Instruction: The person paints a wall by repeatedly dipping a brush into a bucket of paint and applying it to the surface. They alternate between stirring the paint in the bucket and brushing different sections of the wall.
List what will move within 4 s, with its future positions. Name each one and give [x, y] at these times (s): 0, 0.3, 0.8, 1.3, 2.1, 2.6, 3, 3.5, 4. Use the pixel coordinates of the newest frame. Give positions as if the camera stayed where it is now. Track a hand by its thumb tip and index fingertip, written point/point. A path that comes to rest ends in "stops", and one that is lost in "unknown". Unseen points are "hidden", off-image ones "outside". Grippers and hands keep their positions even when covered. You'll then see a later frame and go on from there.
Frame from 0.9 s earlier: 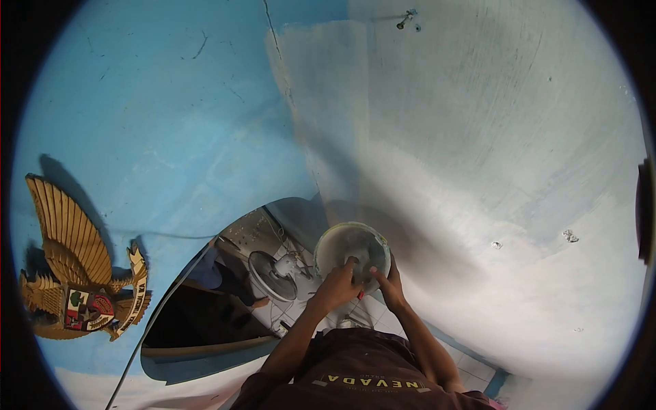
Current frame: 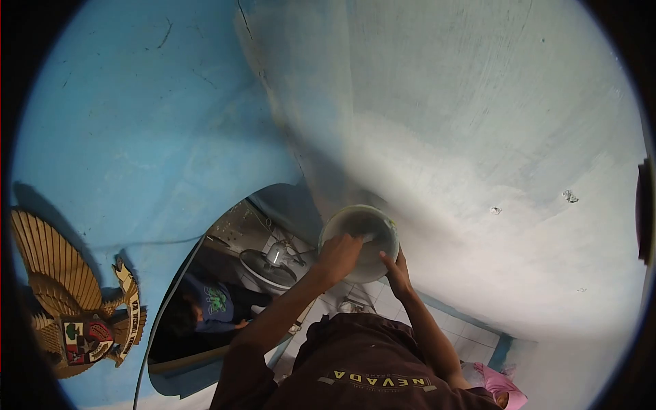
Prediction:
white paint bucket: [360, 242] [360, 238] [364, 246] [370, 255] [391, 265] [386, 259] [380, 267] [394, 259] [394, 268]
wide paintbrush: [362, 239] [367, 245] [366, 248] [379, 251] [395, 250] [378, 114] [378, 106] [375, 143] [340, 12]
left hand: [356, 251]/[356, 246] [360, 255]/[359, 252] [361, 258]/[357, 257] [372, 274]/[372, 267] [380, 268]/[384, 250] [368, 165]/[378, 127] [362, 133]/[373, 105] [363, 181]/[374, 152] [326, 74]/[341, 33]
right hand: [380, 253]/[390, 233] [382, 251]/[390, 233] [384, 258]/[393, 239] [392, 265]/[404, 243] [414, 273]/[411, 261] [413, 269]/[410, 252] [405, 275]/[407, 256] [420, 272]/[415, 257] [417, 281]/[418, 267]

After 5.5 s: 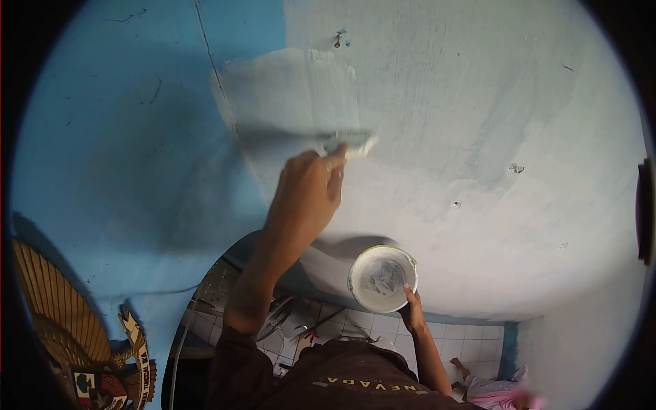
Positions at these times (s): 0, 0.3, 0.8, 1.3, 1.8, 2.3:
wide paintbrush: [348, 142] [356, 116] [365, 168] [363, 156] [320, 85] [349, 199]
left hand: [338, 170]/[344, 148] [347, 171]/[354, 127] [356, 187]/[361, 171] [356, 201]/[359, 165] [317, 139]/[319, 105] [342, 220]/[345, 206]

